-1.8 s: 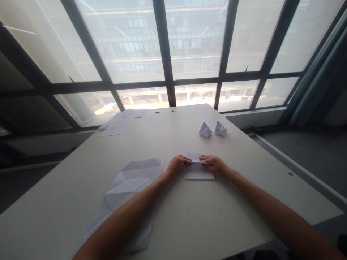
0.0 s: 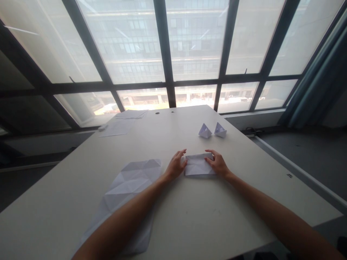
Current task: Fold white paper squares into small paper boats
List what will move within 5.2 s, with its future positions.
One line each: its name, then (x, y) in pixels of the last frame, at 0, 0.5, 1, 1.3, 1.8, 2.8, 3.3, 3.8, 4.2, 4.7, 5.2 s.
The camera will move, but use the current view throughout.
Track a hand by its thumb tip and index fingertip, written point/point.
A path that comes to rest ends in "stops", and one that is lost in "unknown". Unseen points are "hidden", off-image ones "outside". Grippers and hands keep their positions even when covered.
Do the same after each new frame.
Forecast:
left hand: (187, 160)/(188, 150) (197, 174)/(199, 160) (198, 173)/(199, 159) (197, 173)/(198, 159) (197, 173)/(197, 159) (195, 173)/(184, 157) (195, 172)/(188, 156) (191, 164)/(184, 154) (180, 153)/(182, 150) (197, 170)/(202, 163) (195, 167)/(195, 170)
right hand: (205, 158)/(205, 151) (204, 160)/(206, 149) (196, 169)/(195, 158) (196, 169)/(196, 157) (196, 169)/(197, 157) (206, 163)/(207, 154) (204, 166)/(198, 160) (199, 177)/(196, 162) (201, 166)/(200, 166) (212, 154)/(212, 160) (212, 160)/(213, 160)

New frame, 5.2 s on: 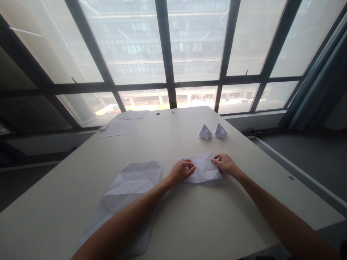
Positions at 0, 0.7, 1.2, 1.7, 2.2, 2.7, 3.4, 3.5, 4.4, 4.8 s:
white paper being folded into a boat: (201, 168) (199, 171) (195, 171) (194, 172) (194, 171) (194, 171) (195, 171) stops
left hand: (196, 168)/(195, 171) (196, 175)/(199, 165) (191, 171)/(193, 159) stops
right hand: (212, 161)/(213, 161) (207, 164)/(204, 163) (203, 173)/(194, 165) (198, 178)/(194, 165) (194, 175)/(195, 163) (194, 177)/(193, 163) (198, 170)/(198, 161) (200, 168)/(199, 161) (200, 169)/(200, 158) (207, 170)/(206, 157)

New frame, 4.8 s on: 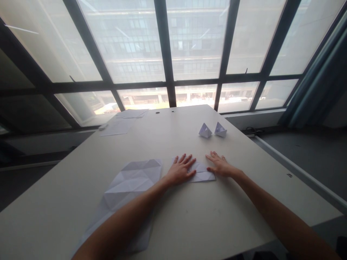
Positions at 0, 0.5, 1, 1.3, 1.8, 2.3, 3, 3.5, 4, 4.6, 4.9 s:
right hand: (207, 169)/(206, 155) (208, 168)/(203, 155) (208, 167)/(206, 163) (211, 186)/(203, 171) (211, 182)/(201, 172) (211, 174)/(213, 176) (197, 168)/(194, 157) (197, 171)/(193, 160) (196, 171)/(192, 159) (197, 170)/(193, 161) (198, 169)/(195, 160)

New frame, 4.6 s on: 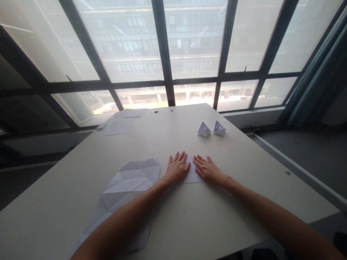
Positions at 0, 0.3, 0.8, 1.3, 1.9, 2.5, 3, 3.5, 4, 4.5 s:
left hand: (189, 164)/(187, 154) (182, 160)/(179, 151) (184, 159)/(183, 144) (191, 167)/(198, 161) (194, 170)/(199, 167) (193, 170)/(197, 172) (192, 168)/(195, 169) stops
right hand: (196, 169)/(192, 159) (198, 168)/(194, 159) (199, 167)/(195, 158) (199, 167)/(195, 158) (199, 167)/(195, 158) (198, 169)/(197, 168) (199, 165)/(194, 160) (198, 166)/(196, 156) (198, 167)/(196, 158) unknown

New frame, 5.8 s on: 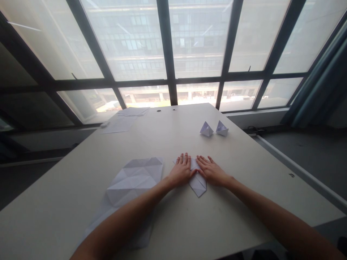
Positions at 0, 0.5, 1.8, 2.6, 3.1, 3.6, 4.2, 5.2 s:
white paper being folded into a boat: (195, 174) (192, 170) (195, 162) stops
left hand: (197, 170)/(191, 157) (193, 165)/(195, 162) (198, 170)/(199, 159) (197, 170)/(199, 159) (198, 171)/(200, 161) (200, 174)/(203, 162) (199, 174)/(204, 164) (199, 172)/(200, 160)
right hand: (198, 170)/(195, 159) (200, 169)/(199, 163) (199, 167)/(195, 166) (199, 167)/(201, 155) (200, 165)/(202, 154) (205, 160)/(203, 153) (206, 160)/(200, 154) (199, 170)/(197, 159)

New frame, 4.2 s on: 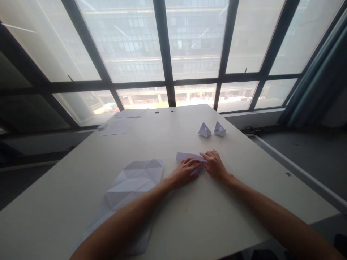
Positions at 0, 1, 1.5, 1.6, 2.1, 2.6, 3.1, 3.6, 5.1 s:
left hand: (198, 175)/(203, 165) (198, 173)/(199, 161) (198, 173)/(197, 159) (198, 173)/(195, 158) (190, 163)/(183, 155) (186, 162)/(186, 156) (186, 163)/(187, 156) (188, 164)/(187, 156) (189, 164)/(189, 160)
right hand: (205, 161)/(199, 155) (198, 171)/(196, 160) (197, 169)/(196, 158) (198, 168)/(198, 158) (204, 163)/(206, 154) (205, 163)/(205, 154) (205, 162)/(205, 154) (204, 163)/(204, 156) (206, 161)/(206, 161)

